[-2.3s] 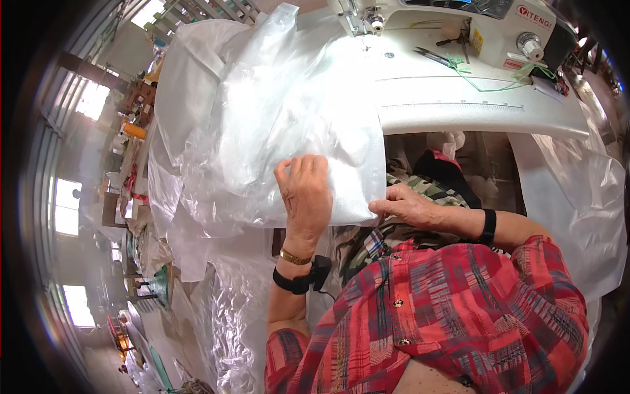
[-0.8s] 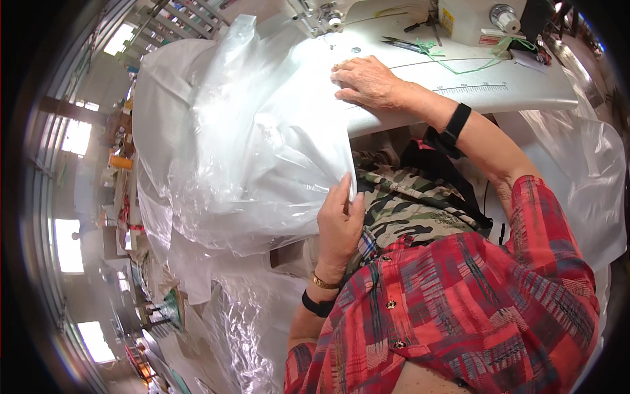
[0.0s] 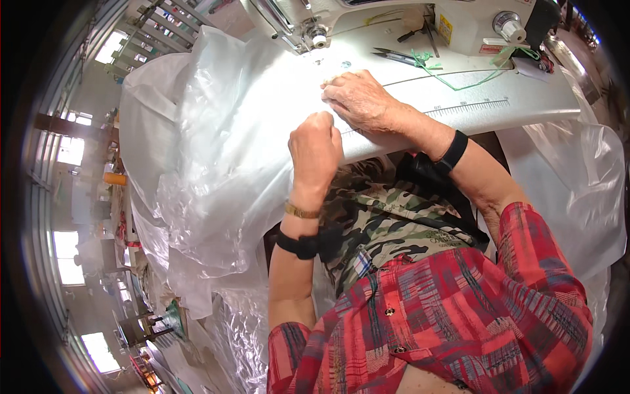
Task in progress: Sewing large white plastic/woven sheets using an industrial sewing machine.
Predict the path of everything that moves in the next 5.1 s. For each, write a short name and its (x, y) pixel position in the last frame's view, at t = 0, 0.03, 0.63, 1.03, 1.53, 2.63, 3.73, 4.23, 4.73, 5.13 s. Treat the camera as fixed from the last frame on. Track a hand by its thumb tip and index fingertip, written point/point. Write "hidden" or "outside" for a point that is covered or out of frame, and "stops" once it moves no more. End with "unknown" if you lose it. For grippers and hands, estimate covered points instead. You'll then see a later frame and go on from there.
white woven sheet with clear plastic liner: (226, 158) (227, 157) (221, 153) (218, 145) (214, 168) (230, 185) (225, 185) (223, 184) (226, 173) (223, 181)
left hand: (331, 126)/(328, 128) (329, 121)/(326, 123) (236, 126)/(235, 123) (238, 142)/(237, 145) (241, 141)/(242, 143) (270, 196)/(264, 194) (344, 224)/(343, 228) (340, 238)/(332, 216) (357, 226)/(354, 211) (364, 214)/(361, 210)
right hand: (333, 106)/(330, 101) (332, 105)/(330, 100) (338, 108)/(329, 99) (292, 203)/(291, 204) (294, 196)/(295, 190) (353, 242)/(357, 237) (357, 259)/(352, 254) (345, 146)/(347, 139) (332, 109)/(330, 87) (337, 104)/(333, 83)

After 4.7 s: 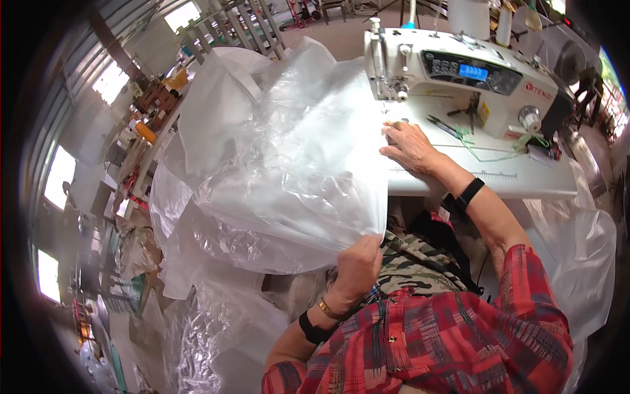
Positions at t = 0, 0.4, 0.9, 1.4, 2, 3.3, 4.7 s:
white woven sheet with clear plastic liner: (281, 167) (268, 175) (272, 170) (277, 154) (274, 148) (256, 153) (278, 169)
left hand: (378, 249)/(379, 236) (386, 242)/(383, 238) (396, 217)/(392, 213) (395, 182)/(391, 182) (384, 140)/(381, 140) (300, 139)/(301, 135) (365, 194)/(358, 185)
right hand: (383, 152)/(386, 134) (389, 149)/(389, 132) (393, 148)/(392, 128) (389, 148)/(389, 132) (392, 139)/(388, 132) (309, 176)/(308, 170) (379, 234)/(387, 228)

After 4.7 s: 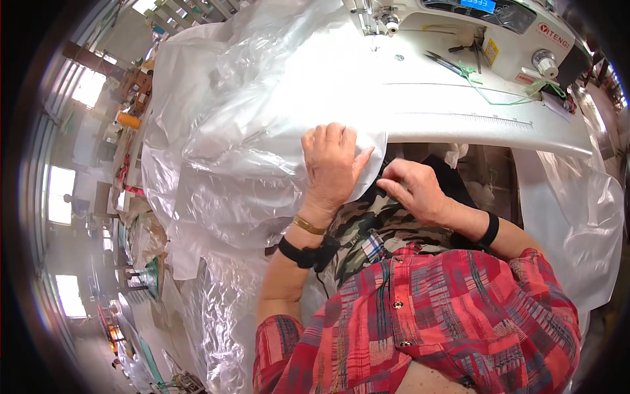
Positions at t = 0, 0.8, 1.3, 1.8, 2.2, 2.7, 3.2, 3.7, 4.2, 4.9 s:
white woven sheet with clear plastic liner: (256, 128) (264, 121) (270, 119) (262, 112) (255, 108) (243, 98) (237, 99) (232, 104) (231, 104) (236, 115)
black thread snips with green string: (448, 65) (448, 65) (448, 65) (448, 65) (448, 65) (448, 65) (441, 59) (421, 67) (377, 62) (417, 67)
left hand: (360, 144)/(349, 134) (373, 149)/(371, 148) (367, 155)/(368, 145) (380, 138)/(377, 126) (376, 100)/(375, 98) (372, 77)/(370, 77) (354, 63)/(352, 63) (329, 68)/(330, 65) (333, 71)/(334, 65) (347, 70)/(347, 72)
right hand: (379, 188)/(388, 181) (373, 172)/(382, 174) (381, 129)/(388, 124) (373, 89)/(378, 78) (380, 82)/(381, 80) (380, 79)/(380, 75) (433, 72)/(440, 65) (427, 77)/(428, 78) (369, 73)/(381, 69) (408, 69)/(412, 69)

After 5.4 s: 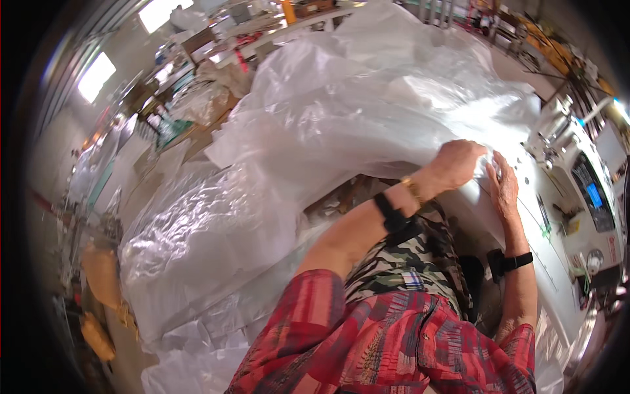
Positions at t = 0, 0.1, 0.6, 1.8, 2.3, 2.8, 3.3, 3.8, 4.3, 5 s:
white woven sheet with clear plastic liner: (364, 113) (360, 108) (366, 98) (323, 150) (218, 193) (281, 185) (258, 192) (296, 207) (282, 211) (331, 200)
left hand: (471, 155)/(477, 154) (415, 132)/(423, 128) (299, 105)/(286, 91) (397, 311)/(409, 303) (380, 105)/(371, 109) outside (308, 36)/(292, 38) (376, 139)/(361, 131) (290, 58)/(277, 53) (331, 66)/(322, 67)
right hand: (491, 166)/(497, 155) (486, 166)/(493, 153) (490, 176)/(497, 165) (421, 132)/(443, 119) (380, 133)/(364, 118) (360, 178)/(347, 174) (393, 167)/(385, 192) (384, 142)/(378, 159) (367, 196)/(365, 213) (406, 176)/(400, 174)

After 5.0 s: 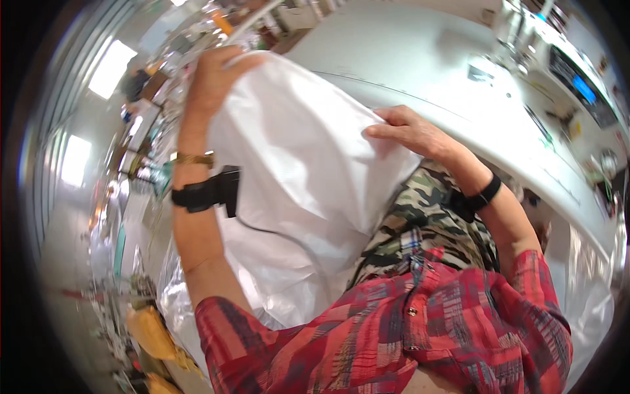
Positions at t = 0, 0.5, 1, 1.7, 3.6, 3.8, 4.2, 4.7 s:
white woven sheet with clear plastic liner: (305, 182) (306, 187) (415, 193) (487, 196) hidden hidden hidden hidden
white woven plastic panel: hidden hidden hidden hidden (597, 196) (572, 177) (561, 180) (331, 194)
left hand: (257, 61)/(251, 65) (205, 59)/(198, 62) (416, 147)/(425, 131) (485, 183)/(480, 174) (486, 174)/(496, 162) (474, 179)/(483, 166) (457, 188)/(464, 172) (301, 183)/(293, 152)
right hand: (369, 133)/(366, 133) (416, 182)/(405, 169) (452, 168)/(444, 164) (496, 221)/(495, 223) (484, 255)/(446, 233) (409, 290)/(371, 283) (421, 297)/(399, 305) (455, 167)/(430, 172)

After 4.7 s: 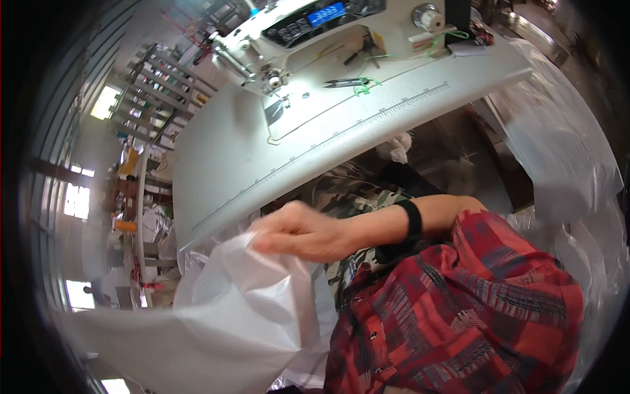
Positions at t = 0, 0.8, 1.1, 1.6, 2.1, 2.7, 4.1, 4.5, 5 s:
white woven sheet with clear plastic liner: hidden (258, 324) (258, 324) (258, 324) (247, 348) (246, 392) (272, 267) (269, 270) (269, 272)
white woven plastic panel: (222, 320) (271, 202) (271, 217) (256, 234) (207, 197) stops
left hand: (237, 310)/(218, 296) (203, 271)/(208, 280) (214, 294)/(218, 299) (215, 294)/(222, 299) (239, 344)/(238, 346) unknown
right hand: (265, 238)/(269, 247) (366, 165)/(366, 171) (365, 209)/(384, 219) (301, 199)/(275, 171) (306, 167)/(283, 137) (297, 170)/(277, 141) (309, 162)/(296, 155) stops

